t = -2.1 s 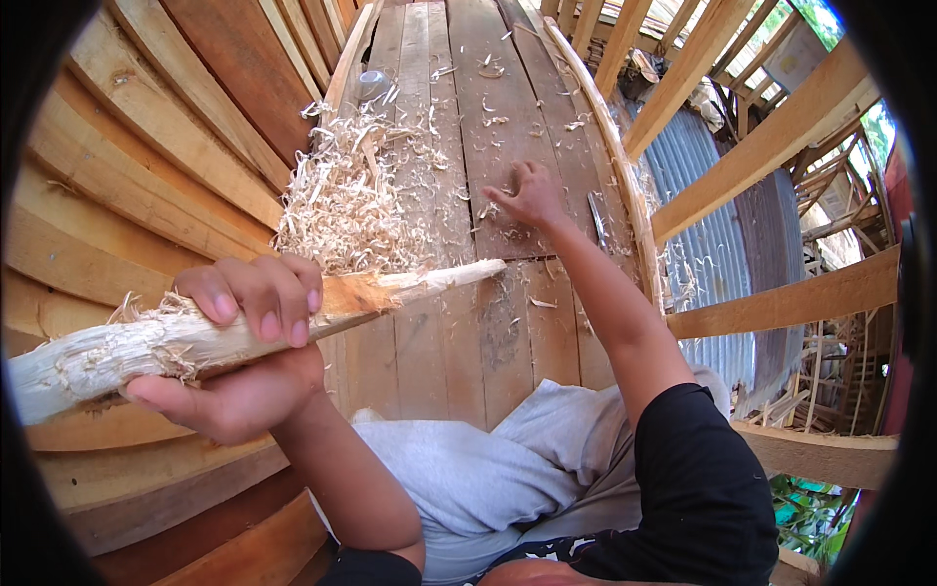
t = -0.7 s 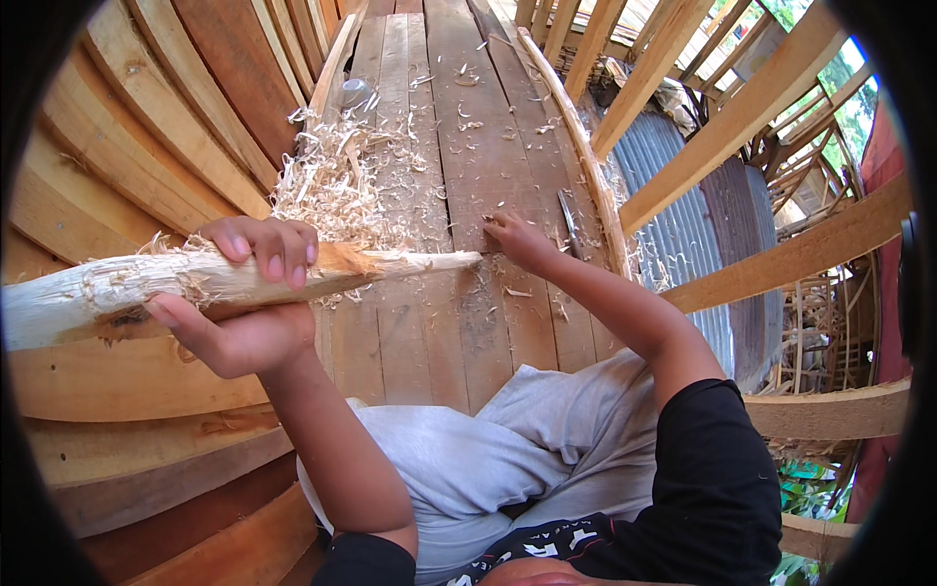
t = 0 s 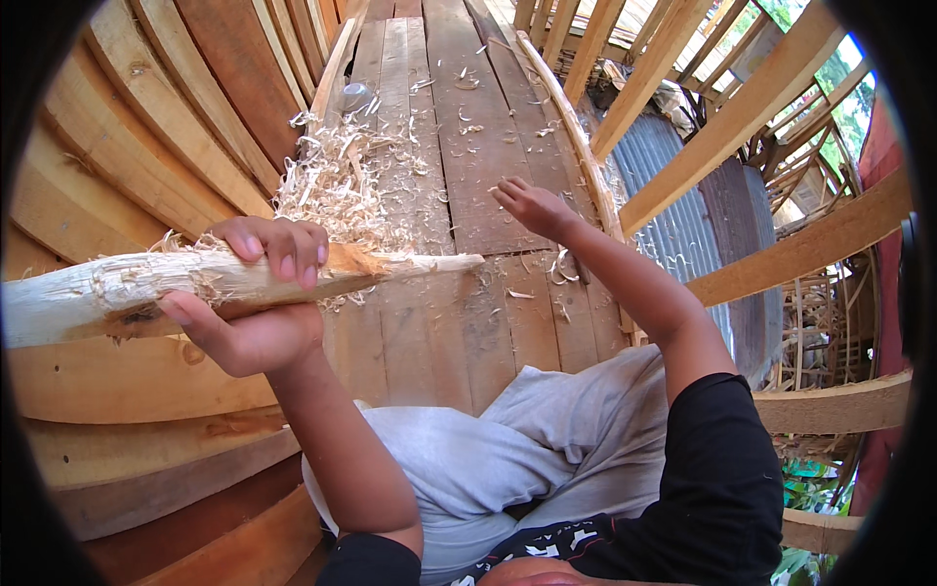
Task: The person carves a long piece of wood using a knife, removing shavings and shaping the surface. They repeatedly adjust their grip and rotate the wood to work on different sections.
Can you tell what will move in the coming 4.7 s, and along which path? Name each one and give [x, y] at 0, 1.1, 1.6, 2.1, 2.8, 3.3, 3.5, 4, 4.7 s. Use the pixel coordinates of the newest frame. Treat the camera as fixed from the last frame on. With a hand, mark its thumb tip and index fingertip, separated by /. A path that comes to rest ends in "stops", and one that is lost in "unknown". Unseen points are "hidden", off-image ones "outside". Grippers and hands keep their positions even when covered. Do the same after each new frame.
long pale wooden stick: [266, 275] [257, 273] [261, 271] [262, 319] [260, 310] [284, 287] [311, 271] [415, 280] [425, 277]
small bunch of wood shavings: [559, 267] [559, 267] [555, 272] [560, 264] [546, 289] [546, 285] [647, 312] outside hidden
left hand: [151, 311]/[247, 257] [171, 283]/[255, 243] [165, 283]/[257, 239] [112, 392]/[203, 297] [109, 368]/[202, 280] [122, 334]/[214, 263] [134, 297]/[216, 239] [129, 281]/[204, 220] [162, 238]/[232, 169]
right hand: [516, 204]/[499, 190] [553, 226]/[546, 219] [553, 271]/[545, 250] [565, 254]/[555, 244] [549, 305]/[534, 274] [542, 282]/[546, 281] [608, 304]/[612, 297] outside [739, 571]/[749, 565]

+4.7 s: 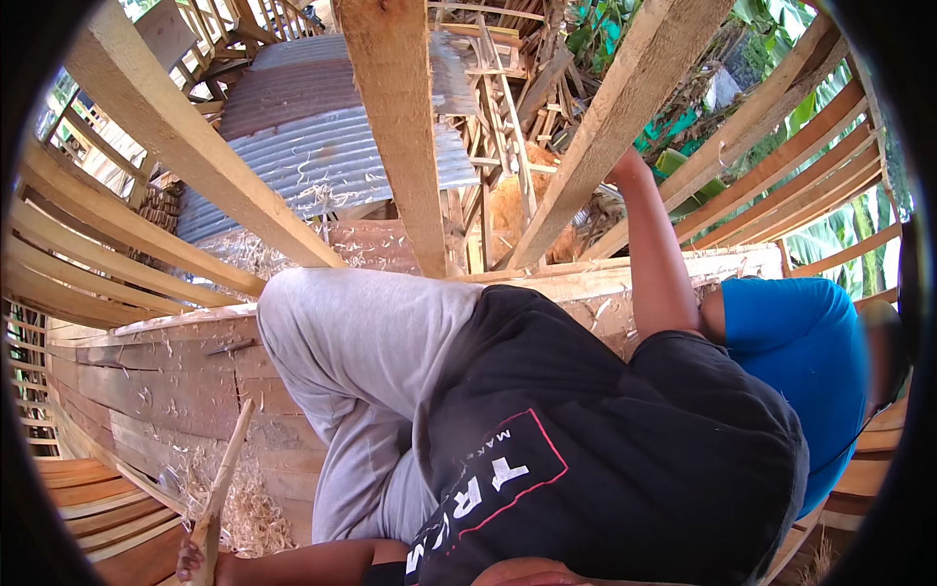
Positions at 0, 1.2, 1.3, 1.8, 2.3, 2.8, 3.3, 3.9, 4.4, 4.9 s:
long pale wooden stick: [211, 513] [217, 519] [221, 558] [220, 580] [204, 572] [190, 562] [196, 564] [196, 563] [202, 570] [202, 559]
dark-handled knife: [231, 347] [231, 347] [231, 347] [231, 347] [227, 352] [216, 455] [226, 469] [226, 482] [222, 451] [207, 420]
left hand: outside/[176, 580] outside/[195, 578] outside outside outside/[198, 573] [187, 579]/[179, 563] [194, 585]/[188, 568] [196, 584]/[188, 567] outside/[195, 578] outside/[196, 578]
right hand: [575, 146]/[574, 128] [753, 111]/[785, 64] [338, 152]/[367, 20] [250, 375]/[251, 371] [234, 354]/[236, 348] [229, 444]/[227, 436] [232, 461]/[237, 454] [228, 469]/[249, 455] [222, 440]/[234, 420] [189, 412]/[205, 424]

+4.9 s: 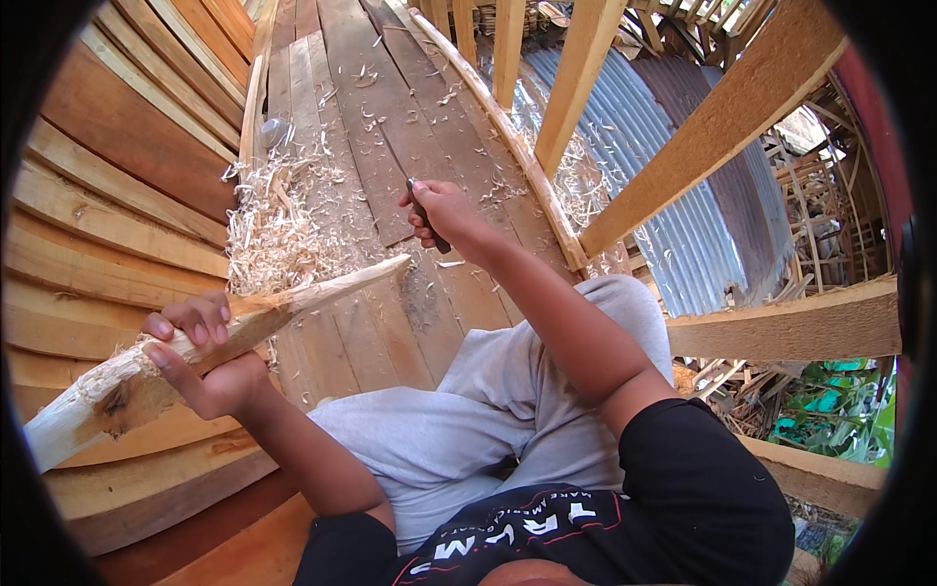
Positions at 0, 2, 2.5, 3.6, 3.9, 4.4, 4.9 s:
long pale wooden stick: [212, 334] [148, 398] [153, 387] [169, 361] [187, 342] [198, 317] [206, 326]
dark-handled knife: [417, 209] [480, 207] [480, 207] [447, 204] [395, 228] [375, 237] [362, 256]
left hand: [148, 350]/[170, 332] [104, 413]/[117, 387] [112, 395]/[128, 376] [150, 345]/[167, 328] [183, 318]/[193, 304] [164, 321]/[195, 282] [167, 362]/[231, 304]
right hand: [416, 179]/[407, 205] [378, 282]/[396, 251] [442, 224]/[458, 205] [460, 223]/[462, 209] [412, 255]/[417, 241] [393, 260]/[394, 248] [380, 252]/[403, 288]

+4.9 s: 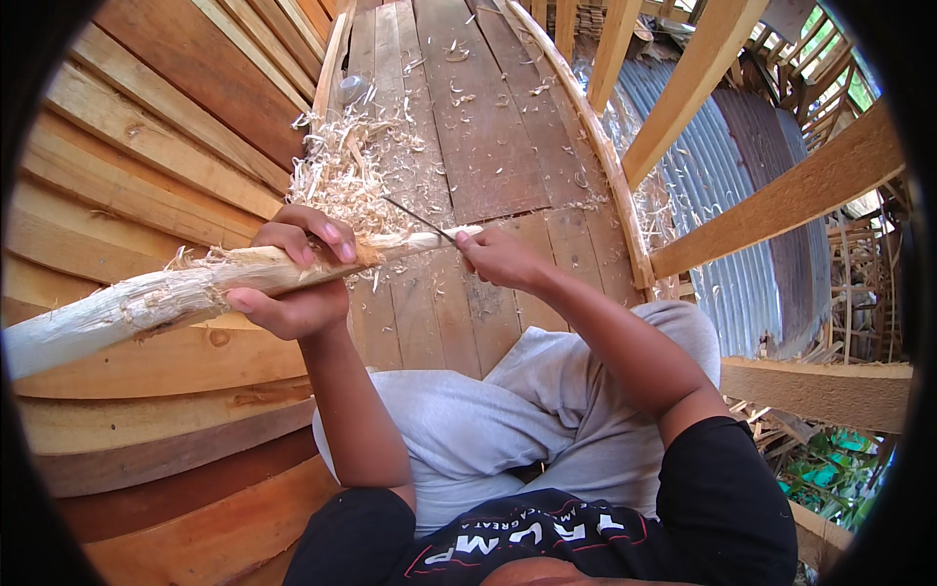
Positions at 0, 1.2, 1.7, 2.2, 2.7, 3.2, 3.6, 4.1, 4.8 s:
long pale wooden stick: [271, 272] [279, 276] [271, 281] [245, 258] [257, 261] [260, 267] [254, 269] [258, 275] [265, 268]
dark-handled knife: [436, 230] [433, 240] [419, 233] [456, 234] [472, 233] [442, 241] [442, 241] [417, 245] [441, 242]
left hand: [216, 305]/[303, 253] [213, 315]/[296, 261] [225, 325]/[305, 274] [214, 282]/[265, 232] [252, 224]/[276, 236] [268, 222]/[292, 241] [253, 228]/[282, 246] [268, 233]/[294, 248] [272, 227]/[295, 244]
right hand: [460, 229]/[474, 271] [462, 234]/[473, 262] [454, 230]/[467, 260] [471, 230]/[479, 263] [482, 233]/[492, 253] [461, 239]/[471, 261] [461, 241]/[472, 257] [451, 230]/[464, 258] [461, 235]/[471, 256]

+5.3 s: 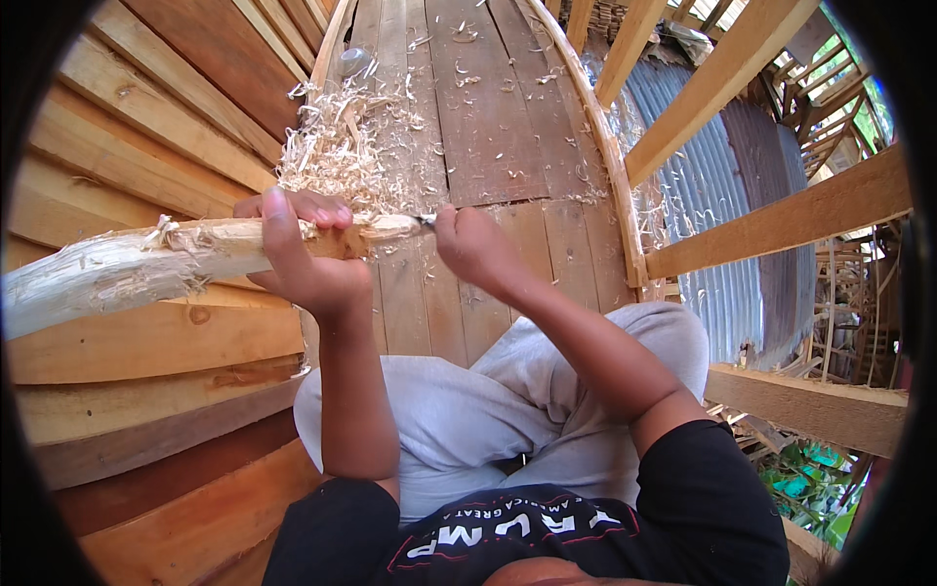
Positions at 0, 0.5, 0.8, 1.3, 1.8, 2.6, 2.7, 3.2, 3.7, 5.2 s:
dark-handled knife: [420, 220] [468, 215] [414, 215] [453, 216] [427, 213] [457, 217] [427, 221] [467, 215] [445, 227] [436, 221]
left hand: [272, 198]/[299, 216] [258, 191]/[290, 214] [266, 201]/[295, 220] [243, 194]/[275, 220] [242, 195]/[265, 215] [247, 196]/[241, 212] [246, 203]/[239, 217] [248, 195]/[242, 210] [247, 211]/[237, 224] [246, 218]/[234, 225]
right hand: [451, 216]/[457, 243] [487, 219]/[487, 232] [449, 225]/[455, 242] [475, 218]/[477, 233] [450, 219]/[460, 243] [464, 228]/[476, 248] [445, 229]/[452, 248] [463, 220]/[477, 242] [456, 230]/[480, 253] [437, 234]/[459, 258]

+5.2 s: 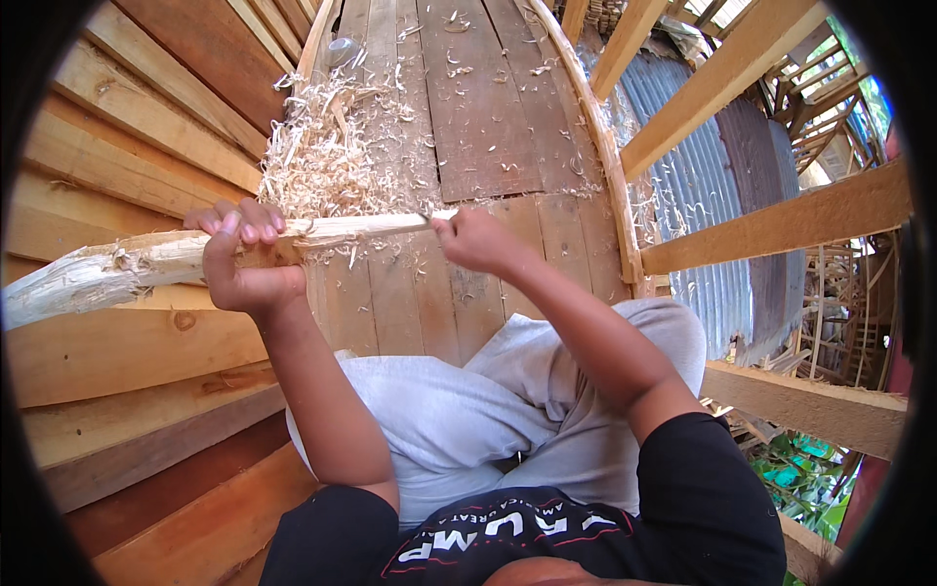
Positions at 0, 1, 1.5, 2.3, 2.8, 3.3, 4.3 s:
long pale wooden stick: [246, 246] [239, 245] [244, 242] [238, 242] [226, 248] [238, 250] [236, 265]
dark-handled knife: [426, 217] [434, 218] [436, 215] [411, 219] [440, 216] [451, 221] [442, 218]
left hand: [228, 221]/[215, 228] [230, 216]/[215, 226] [232, 218]/[219, 228] [230, 215]/[215, 224] [258, 224]/[235, 219] [286, 235]/[257, 222] [279, 257]/[252, 247]
right hand: [428, 230]/[450, 255] [446, 217]/[467, 242] [444, 224]/[465, 246] [426, 227]/[451, 251] [456, 226]/[478, 238] [467, 234]/[496, 264] [463, 230]/[479, 242]

